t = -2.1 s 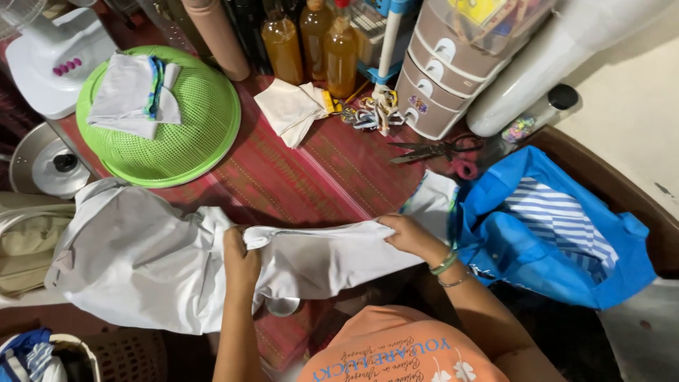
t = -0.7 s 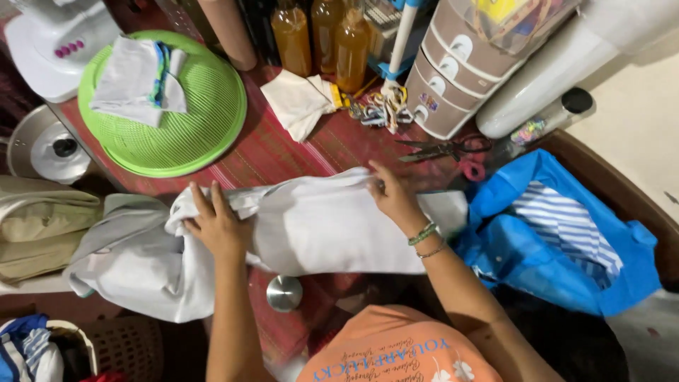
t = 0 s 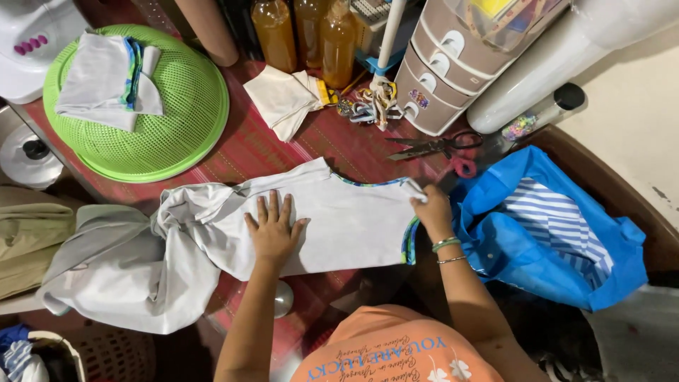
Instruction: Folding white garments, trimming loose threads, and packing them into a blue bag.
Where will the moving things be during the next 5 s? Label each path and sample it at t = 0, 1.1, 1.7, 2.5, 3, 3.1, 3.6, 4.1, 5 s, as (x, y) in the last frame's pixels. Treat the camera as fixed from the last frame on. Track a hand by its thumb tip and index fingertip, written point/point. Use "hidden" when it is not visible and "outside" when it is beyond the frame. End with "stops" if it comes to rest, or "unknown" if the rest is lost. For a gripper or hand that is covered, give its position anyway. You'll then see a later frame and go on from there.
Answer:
white sleeveless garment with blue-green trim: (233, 236) (250, 229) (252, 228) (253, 228) (251, 231) (251, 231) (251, 231) (251, 231) (208, 251)
left hand: (306, 218)/(290, 194) (363, 200)/(352, 177) (394, 224)/(388, 197) (378, 206)/(366, 183) (352, 184)/(338, 160) (349, 182)/(337, 159) (321, 284)/(312, 258) (133, 328)/(118, 341) (26, 284)/(68, 265)
right hand: (411, 200)/(422, 193) (418, 187)/(423, 170) (420, 182)/(428, 179) (442, 176)/(443, 174) (391, 204)/(402, 179) (391, 202)/(403, 177) (395, 195)/(407, 173) (259, 238)/(263, 211) (262, 238)/(264, 212)

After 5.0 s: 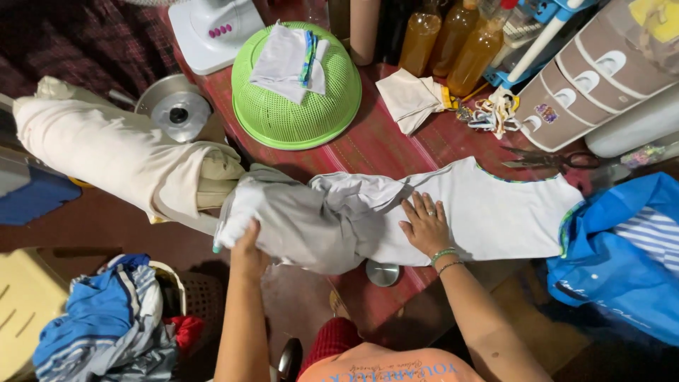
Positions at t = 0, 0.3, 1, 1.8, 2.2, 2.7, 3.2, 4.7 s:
white sleeveless garment with blue-green trim: (377, 218) (383, 216) (374, 216) (407, 217) (404, 211) stops
left hand: (256, 208)/(266, 203) (262, 165)/(252, 168) (247, 174)/(230, 172) (383, 265)/(375, 238) (425, 244)/(413, 222) (421, 244)/(410, 220) (488, 208)/(480, 186) (478, 188)/(478, 172)
right hand: (397, 221)/(401, 198) (408, 224)/(411, 200) (406, 226)/(418, 209) (473, 239)/(491, 219) (481, 243)/(495, 223) (478, 244)/(492, 222) (492, 200)/(490, 186) (496, 125)/(497, 128)

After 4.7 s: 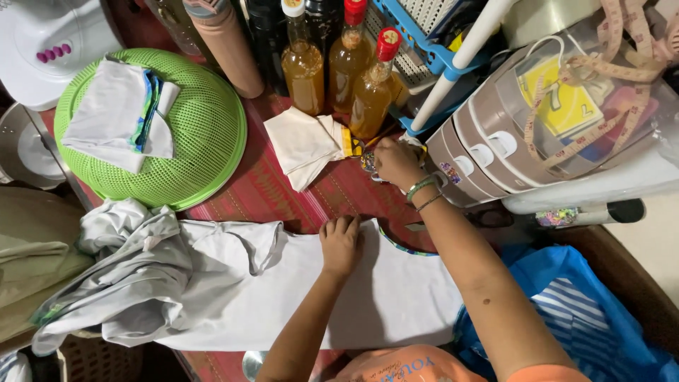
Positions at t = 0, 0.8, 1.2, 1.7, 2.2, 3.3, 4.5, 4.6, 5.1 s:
right hand: (378, 161)/(380, 164) (380, 213)/(383, 213) (389, 204)/(392, 203) (373, 160)/(377, 161) (385, 220)/(383, 213) (370, 180)/(376, 178) (352, 181)/(361, 180) (366, 187)/(369, 190) (390, 243)/(383, 245)

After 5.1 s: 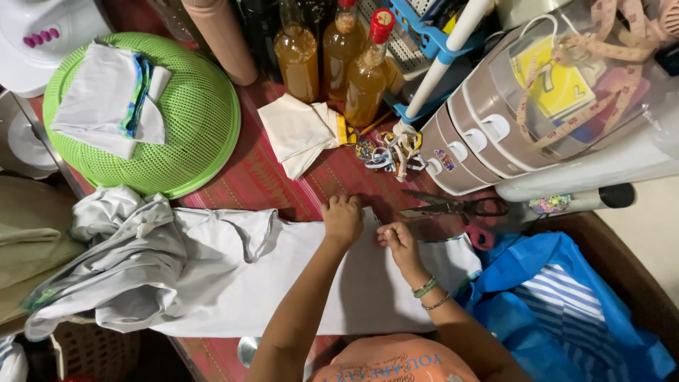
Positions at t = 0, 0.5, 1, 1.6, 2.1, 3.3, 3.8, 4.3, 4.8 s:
white sleeveless garment with blue-green trim: (258, 272) (259, 274) (261, 275) (261, 272) (264, 270) (262, 267) (262, 269) (267, 284) (267, 284)
left hand: (362, 214)/(355, 207) (341, 225)/(340, 211) (337, 231)/(337, 212) (337, 224)/(336, 211) (335, 223)/(341, 208) (344, 223)/(343, 204) (333, 211)/(332, 204) (313, 253)/(300, 228) (289, 260)/(274, 243)
right hand: (389, 228)/(382, 229) (370, 215)/(365, 216) (354, 218)/(355, 217) (345, 220)/(350, 218) (349, 216)/(351, 215) (357, 228)/(348, 212) (347, 257)/(338, 232) (355, 257)/(366, 229) (418, 269)/(434, 244)

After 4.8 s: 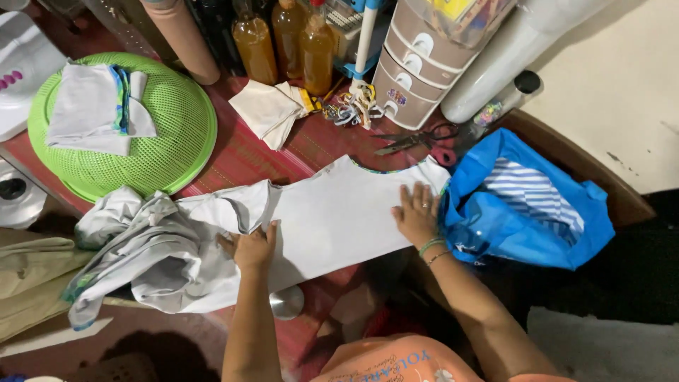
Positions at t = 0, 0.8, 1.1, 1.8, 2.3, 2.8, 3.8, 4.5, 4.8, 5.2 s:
white sleeveless garment with blue-green trim: (265, 233) (257, 246) (240, 256) (262, 253) (228, 251) (232, 255) (255, 246) (244, 248) (246, 255) (245, 259)
left hand: (277, 223)/(261, 216) (256, 254)/(236, 248) (272, 255)/(251, 241) (290, 266)/(273, 249) (101, 264)/(96, 270) (67, 253)/(63, 248) (93, 355)/(97, 345) (69, 256)/(66, 244) (93, 258)/(83, 250) (94, 263)/(95, 266)
right hand: (392, 208)/(401, 185) (395, 191)/(401, 167) (391, 201)/(400, 190) (330, 241)/(325, 223) (267, 261)/(266, 235) (282, 257)/(285, 231) (203, 286)/(201, 264) (206, 270)/(207, 243) (213, 282)/(214, 256) (214, 245)/(211, 226)

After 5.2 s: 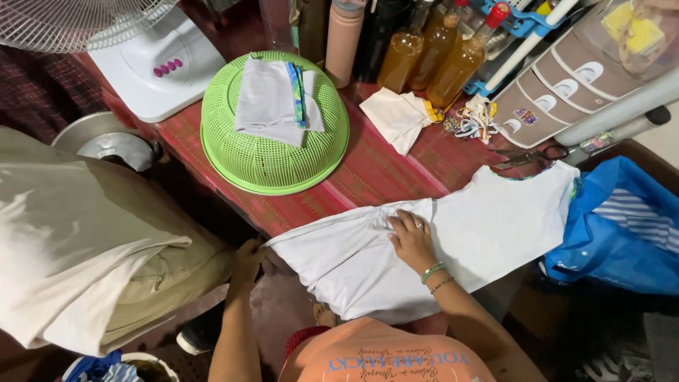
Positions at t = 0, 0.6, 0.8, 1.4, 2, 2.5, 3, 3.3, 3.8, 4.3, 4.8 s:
white sleeveless garment with blue-green trim: (419, 249) (413, 247) (418, 246) (416, 249) (416, 231) (428, 237) (416, 233) (409, 232) (409, 227) (416, 221) (402, 219)
left hand: (268, 244)/(266, 247) (250, 226)/(248, 221) (260, 241)/(260, 231) (242, 245)/(241, 238) (312, 185)/(312, 182) (387, 206)/(381, 203) (319, 236)/(299, 212) (287, 220)/(249, 206) (219, 173)/(211, 167) (268, 191)/(255, 176) (334, 225)/(314, 205)
right hand: (388, 235)/(387, 217) (387, 224)/(393, 206) (383, 231)/(388, 208) (384, 230)/(391, 206) (431, 209)/(444, 188) (463, 213)/(478, 196) (465, 218)/(488, 198) (428, 242)/(438, 222) (445, 232)/(452, 210) (452, 227)/(461, 207) (448, 226)/(457, 206)

